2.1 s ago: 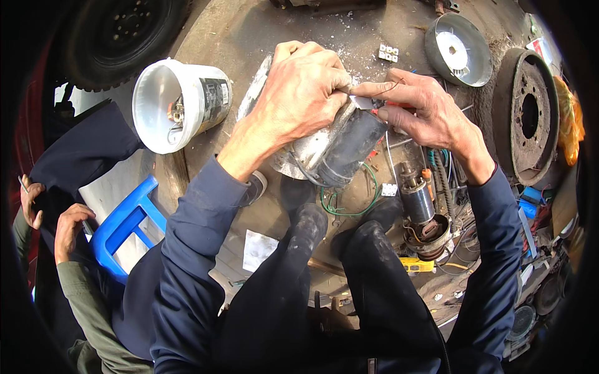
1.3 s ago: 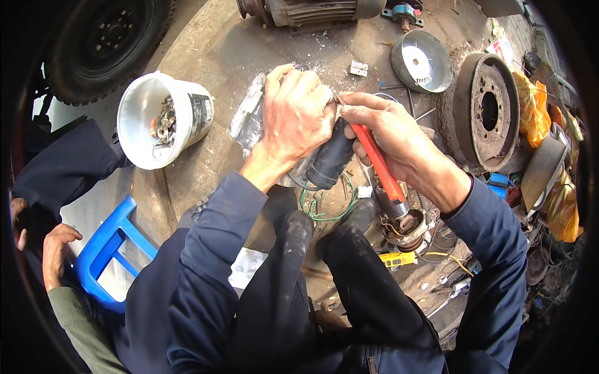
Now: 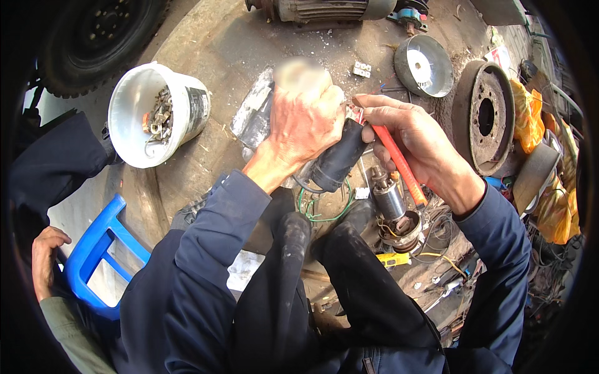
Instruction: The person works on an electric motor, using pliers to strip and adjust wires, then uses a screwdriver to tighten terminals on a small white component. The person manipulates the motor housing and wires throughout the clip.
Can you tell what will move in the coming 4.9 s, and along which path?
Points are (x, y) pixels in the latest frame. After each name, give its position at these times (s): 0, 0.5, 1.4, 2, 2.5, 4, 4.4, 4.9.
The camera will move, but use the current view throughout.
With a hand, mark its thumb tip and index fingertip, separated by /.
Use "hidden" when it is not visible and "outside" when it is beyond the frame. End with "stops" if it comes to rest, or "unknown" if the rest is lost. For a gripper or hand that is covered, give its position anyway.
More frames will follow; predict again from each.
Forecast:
orange utility knife: (393, 154) (399, 127) (385, 86) (398, 116) (407, 140) (376, 105) (383, 106) (372, 115)
right hand: (368, 113)/(353, 103) (386, 133)/(374, 104) (361, 120)/(366, 100) (351, 120)/(367, 108) (378, 113)/(387, 118) (367, 118)/(349, 99) (366, 123)/(355, 97) (352, 123)/(343, 104)

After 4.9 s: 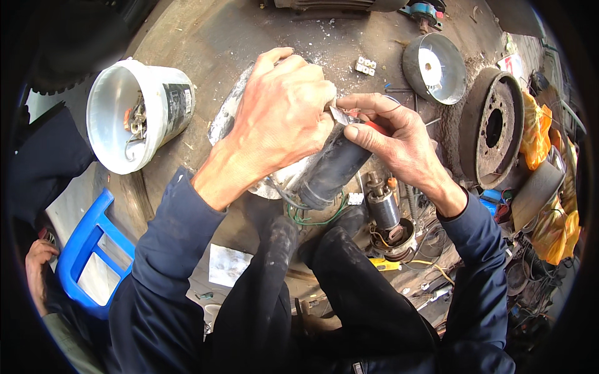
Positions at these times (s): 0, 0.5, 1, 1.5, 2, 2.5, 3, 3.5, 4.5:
orange utility knife: (374, 127) (402, 145) (395, 156) (401, 160) (413, 174) (403, 164) (389, 127) (415, 116) (350, 186)
teal-handled needle-nose pliers: (399, 167) (399, 167) (399, 167) (399, 167) (399, 167) (399, 167) (399, 167) (399, 167) (396, 154)
right hand: (349, 136)/(341, 111) (381, 134)/(366, 115) (339, 106)/(359, 125) (341, 106)/(366, 139) (375, 125)/(373, 152) (377, 109)/(359, 112) (372, 135)/(344, 108) (385, 135)/(353, 112) (393, 166)/(408, 152)

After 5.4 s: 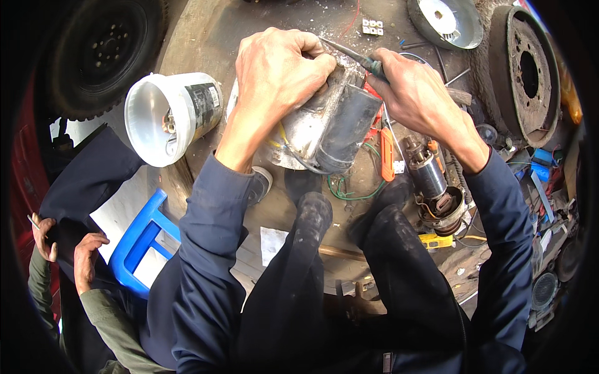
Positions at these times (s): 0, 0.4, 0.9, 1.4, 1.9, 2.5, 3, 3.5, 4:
teal-handled needle-nose pliers: (369, 64) (355, 58) (353, 61) (352, 58) (357, 56) (381, 31) (340, 43) (348, 56) (398, 60)
right hand: (374, 79)/(385, 68) (353, 75)/(374, 72) (353, 76)/(372, 69) (354, 76)/(368, 61) (354, 78)/(371, 70) (371, 52)/(385, 49) (343, 59)/(337, 36) (346, 61)/(346, 45) (384, 81)/(388, 74)

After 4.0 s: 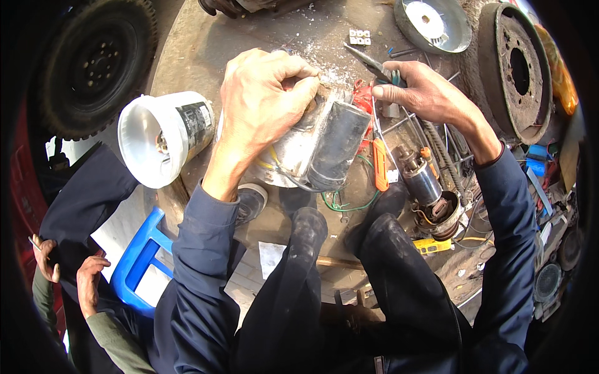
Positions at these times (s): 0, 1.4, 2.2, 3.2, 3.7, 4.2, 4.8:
teal-handled needle-nose pliers: (386, 73) (384, 84) (375, 90) (376, 91) (375, 86) (360, 82) (363, 69)
motor wire bundle with reddish connector: (319, 79) (323, 93) (322, 96) (321, 96) (318, 89) stops
left hand: (309, 81)/(306, 76) (310, 100)/(311, 91) (310, 102)/(314, 91) (311, 102)/(315, 92) (310, 93)/(311, 88) (306, 90)/(306, 85) (308, 94)/(306, 86)
right hand: (373, 94)/(377, 85) (404, 93)/(394, 87) (404, 87)/(386, 80) (406, 92)/(386, 86) (396, 94)/(385, 83) (376, 87)/(369, 71) (378, 70)/(359, 49)

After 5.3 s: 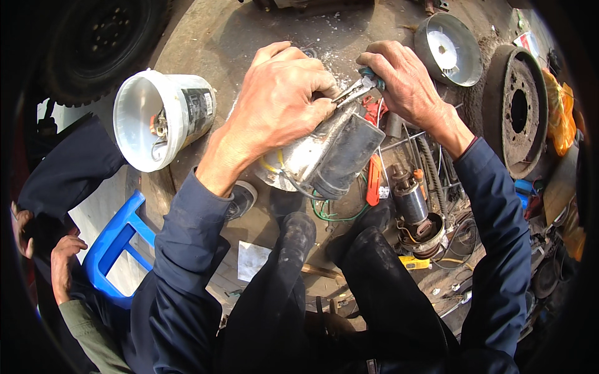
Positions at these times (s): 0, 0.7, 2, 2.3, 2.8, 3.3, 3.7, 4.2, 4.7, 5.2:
teal-handled needle-nose pliers: (367, 82) (368, 86) (378, 86) (440, 100) (375, 164) (350, 156) (351, 155) (428, 150) (417, 157) (428, 164)
motor wire bundle with reddish connector: (334, 100) (329, 98) (337, 92) (340, 103) (331, 104) (324, 104) (321, 104) (306, 107) (306, 101) (293, 84)
left hand: (325, 101)/(326, 93) (324, 98)/(325, 90) (325, 99)/(322, 91) (325, 102)/(330, 96) (319, 110)/(320, 99) (314, 106)/(318, 101) (311, 104)/(316, 100) (317, 135)/(326, 87) (300, 119)/(311, 85) (285, 98)/(281, 73)
right hand: (379, 77)/(363, 57) (379, 86)/(374, 68) (387, 89)/(384, 73) (427, 111)/(427, 111) (365, 179)/(358, 206) (341, 171)/(336, 206) (340, 167)/(335, 204) (418, 161)/(422, 147) (418, 168)/(432, 161) (399, 165)/(403, 162)

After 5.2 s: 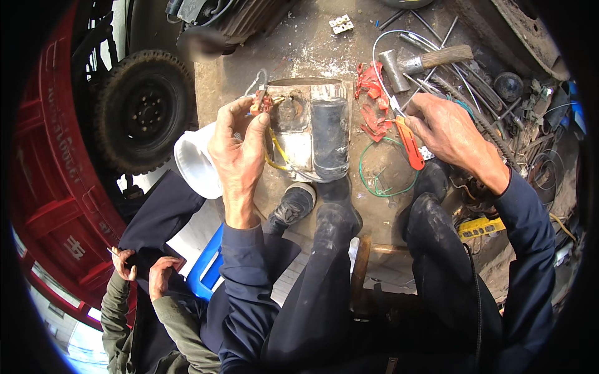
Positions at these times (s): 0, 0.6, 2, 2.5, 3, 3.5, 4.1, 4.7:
small white terminal block: (427, 152) (427, 152) (402, 163) (340, 155) (322, 170) (317, 172) (380, 193) (382, 155)
orange-handled screwdriver: hidden hidden hidden hidden (464, 137) (462, 101) (402, 240) (447, 137)
left hand: (263, 116)/(250, 101) (277, 128)/(271, 119) (370, 189)/(380, 171) (314, 163)/(331, 139) (309, 177)/(320, 154) (315, 183)/(325, 163) (409, 202)/(410, 195) (398, 136)/(410, 131)
right hand: (413, 119)/(419, 114) (355, 27)/(347, 14) (384, 185)/(386, 160) (428, 125)/(433, 123) (446, 119)/(454, 117) (441, 77)/(446, 74) (351, 137)/(349, 142) (464, 129)/(446, 111)

